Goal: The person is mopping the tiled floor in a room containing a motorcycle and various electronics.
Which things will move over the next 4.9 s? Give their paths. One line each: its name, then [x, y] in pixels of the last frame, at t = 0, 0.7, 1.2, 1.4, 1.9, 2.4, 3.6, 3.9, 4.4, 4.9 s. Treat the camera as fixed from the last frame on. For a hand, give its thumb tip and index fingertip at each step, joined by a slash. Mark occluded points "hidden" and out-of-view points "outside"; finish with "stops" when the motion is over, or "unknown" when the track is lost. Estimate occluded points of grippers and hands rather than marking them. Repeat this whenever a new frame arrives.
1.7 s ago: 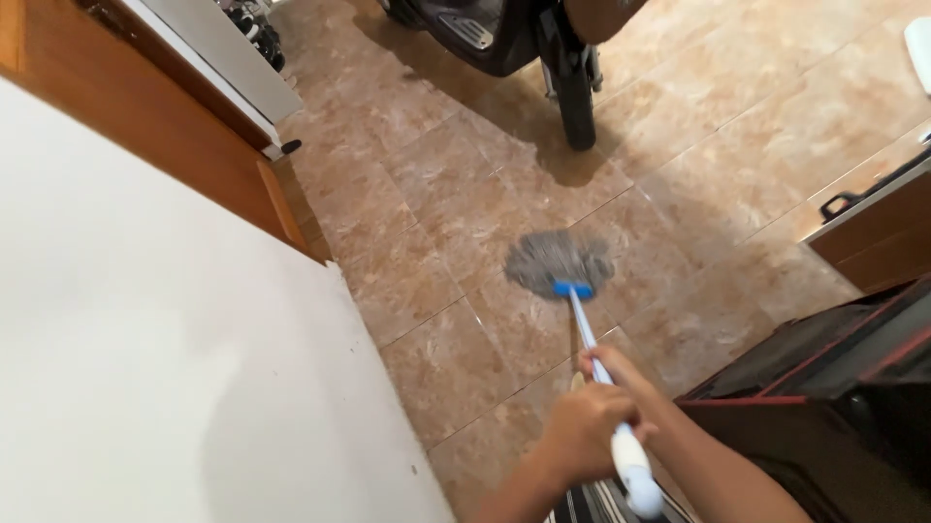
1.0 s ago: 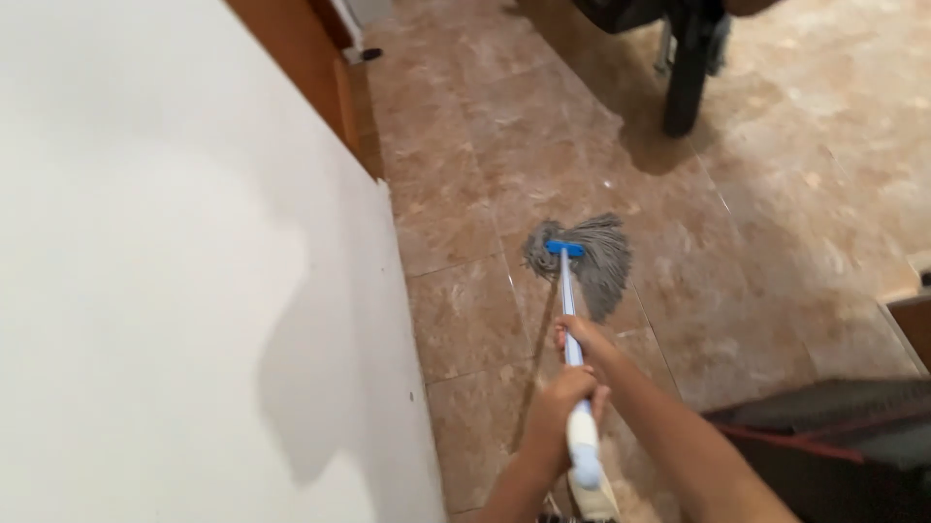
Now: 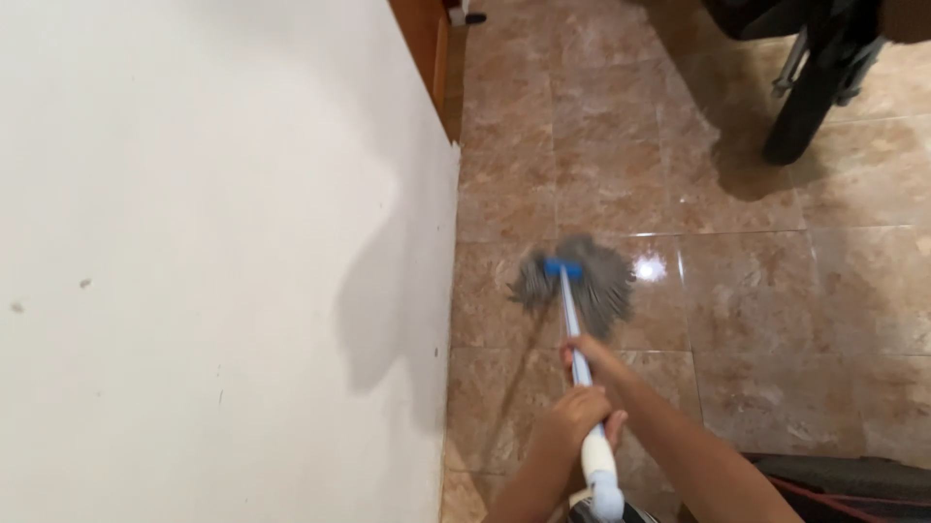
gray string mop with blue and white handle: [564, 279] [492, 462] [438, 348] [425, 386] outside outside outside outside outside outside
left hand: [619, 418]/[604, 423] outside outside outside outside outside outside outside outside outside
right hand: [560, 342]/[568, 350] [521, 470]/[527, 485] [487, 404]/[491, 419] [472, 436]/[475, 445] outside outside outside outside outside outside

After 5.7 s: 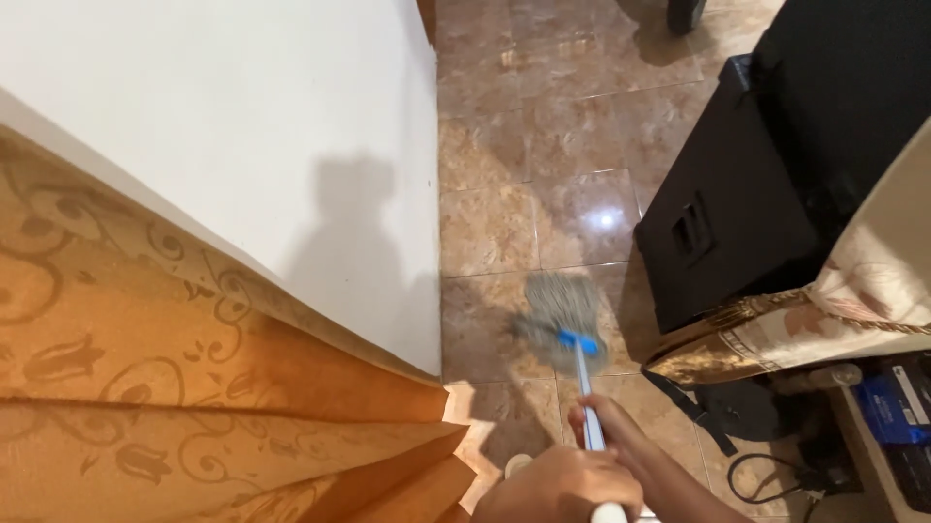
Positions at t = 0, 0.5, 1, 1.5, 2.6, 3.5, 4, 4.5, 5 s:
gray string mop with blue and white handle: [579, 350] [598, 291] [638, 293] [702, 325] [603, 98] [688, 310] [626, 236] [561, 123] [549, 144]
left hand: outside/[621, 517] [669, 491]/[666, 487] [759, 496]/[732, 475] outside/[799, 514] [625, 178]/[616, 175] [829, 428]/[783, 413] [706, 262]/[687, 267] [623, 150]/[612, 153] [597, 165]/[582, 172]
right hand: [579, 396]/[580, 407] [590, 354]/[594, 362] [630, 353]/[634, 365] [663, 381]/[681, 394] [595, 192]/[592, 202] [694, 341]/[695, 334] [632, 265]/[618, 269] [567, 180]/[571, 188] [551, 198]/[550, 208]

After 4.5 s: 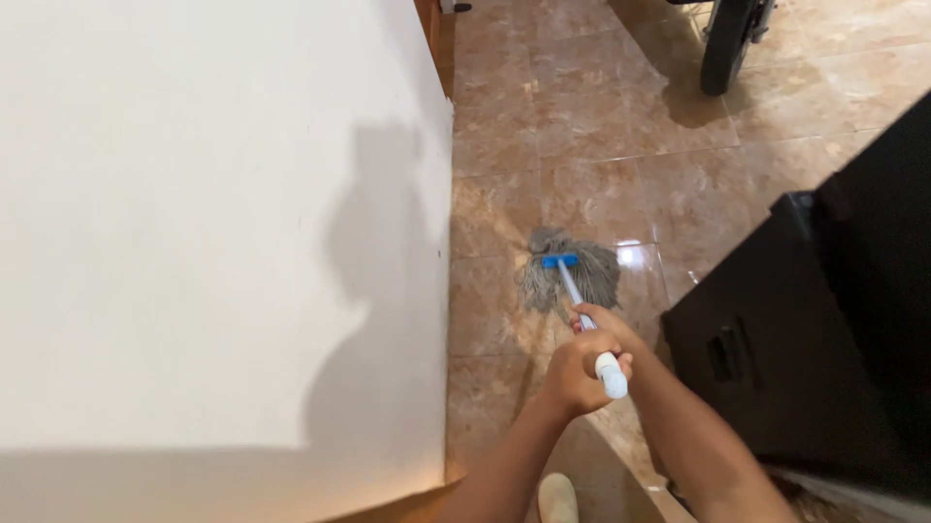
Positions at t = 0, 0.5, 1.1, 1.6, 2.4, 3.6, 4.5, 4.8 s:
gray string mop with blue and white handle: [563, 269] [548, 299] [561, 417] [516, 271] outside outside [469, 497] outside
left hand: [628, 362]/[614, 360] [595, 385]/[577, 386] [637, 494]/[606, 489] [584, 420]/[585, 398] outside outside outside outside
right hand: [572, 305]/[576, 315] [552, 333]/[551, 344] [567, 422]/[552, 434] [538, 334]/[533, 349] outside outside outside outside

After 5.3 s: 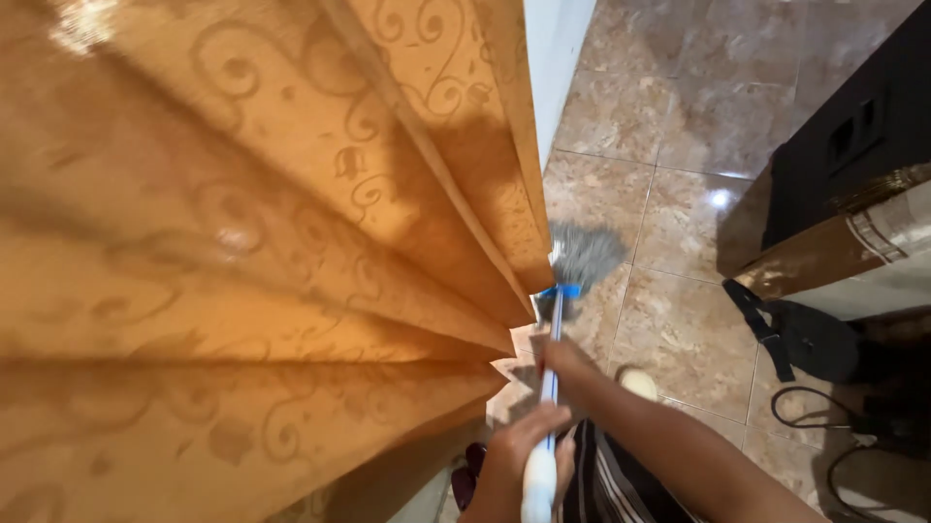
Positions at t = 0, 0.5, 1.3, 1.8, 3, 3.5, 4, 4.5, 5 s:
gray string mop with blue and white handle: [559, 298] [564, 280] [533, 381] [566, 393] outside [736, 432] [804, 475] outside outside
left hand: [562, 442]/[558, 416] [613, 444]/[609, 424] outside outside outside outside outside outside outside
right hand: [551, 380]/[545, 375] [567, 360]/[566, 361] [500, 451]/[498, 455] [545, 426]/[542, 438] outside [711, 477]/[700, 478] [746, 495]/[738, 492] outside outside

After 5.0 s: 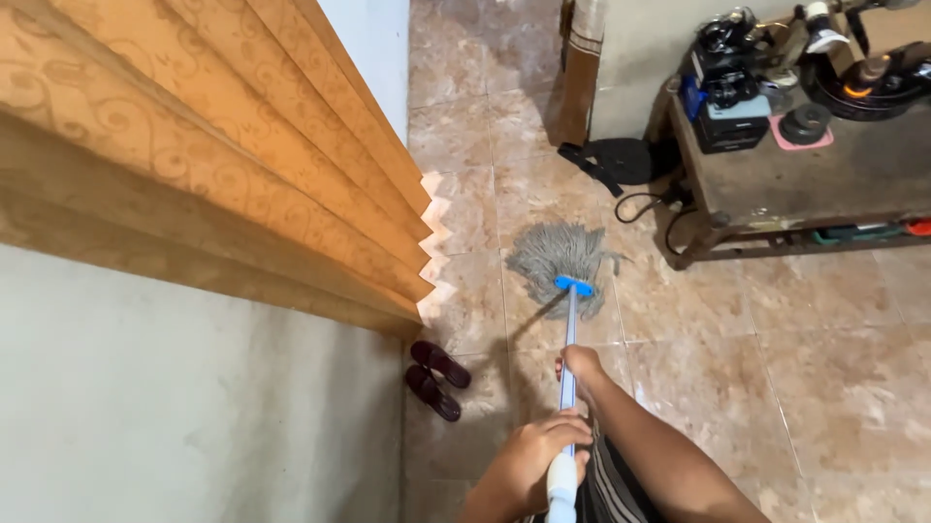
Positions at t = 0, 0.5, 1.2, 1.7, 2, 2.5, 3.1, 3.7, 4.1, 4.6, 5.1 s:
gray string mop with blue and white handle: [573, 295] [611, 327] [662, 189] [681, 238] [716, 321] [664, 263] [685, 394] outside [859, 388] [917, 314] outside
left hand: [582, 457]/[585, 440] [612, 482]/[621, 469] [717, 330]/[724, 312] [760, 400]/[760, 397] [792, 489]/[790, 483] [751, 441]/[749, 431] outside outside outside outside outside
right hand: [563, 353]/[558, 355] [597, 373]/[592, 375] [652, 261]/[644, 267] [660, 315]/[660, 325] [677, 378]/[675, 386] [648, 333]/[647, 340] [656, 420]/[651, 426] outside [774, 434]/[766, 437] [816, 370]/[809, 376] [923, 522]/outside

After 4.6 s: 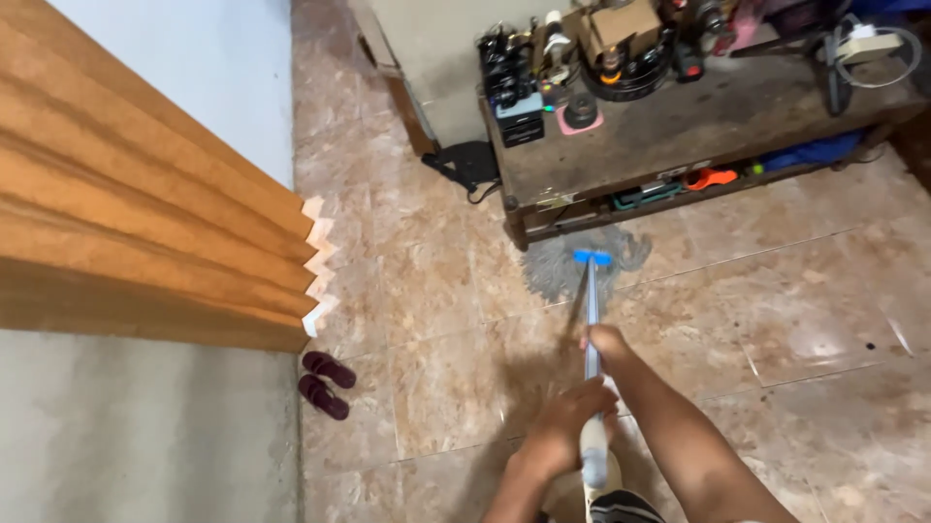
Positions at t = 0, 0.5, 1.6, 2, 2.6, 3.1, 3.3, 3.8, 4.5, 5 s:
gray string mop with blue and white handle: [592, 267] [694, 435] [835, 233] [929, 346] outside outside outside outside outside outside
left hand: [604, 424]/[610, 407] outside outside outside outside outside outside outside outside outside
right hand: [583, 329]/[579, 335] [649, 449]/[643, 452] [752, 313]/[747, 320] [814, 391]/[809, 397] [906, 487]/[900, 487] outside outside outside outside outside

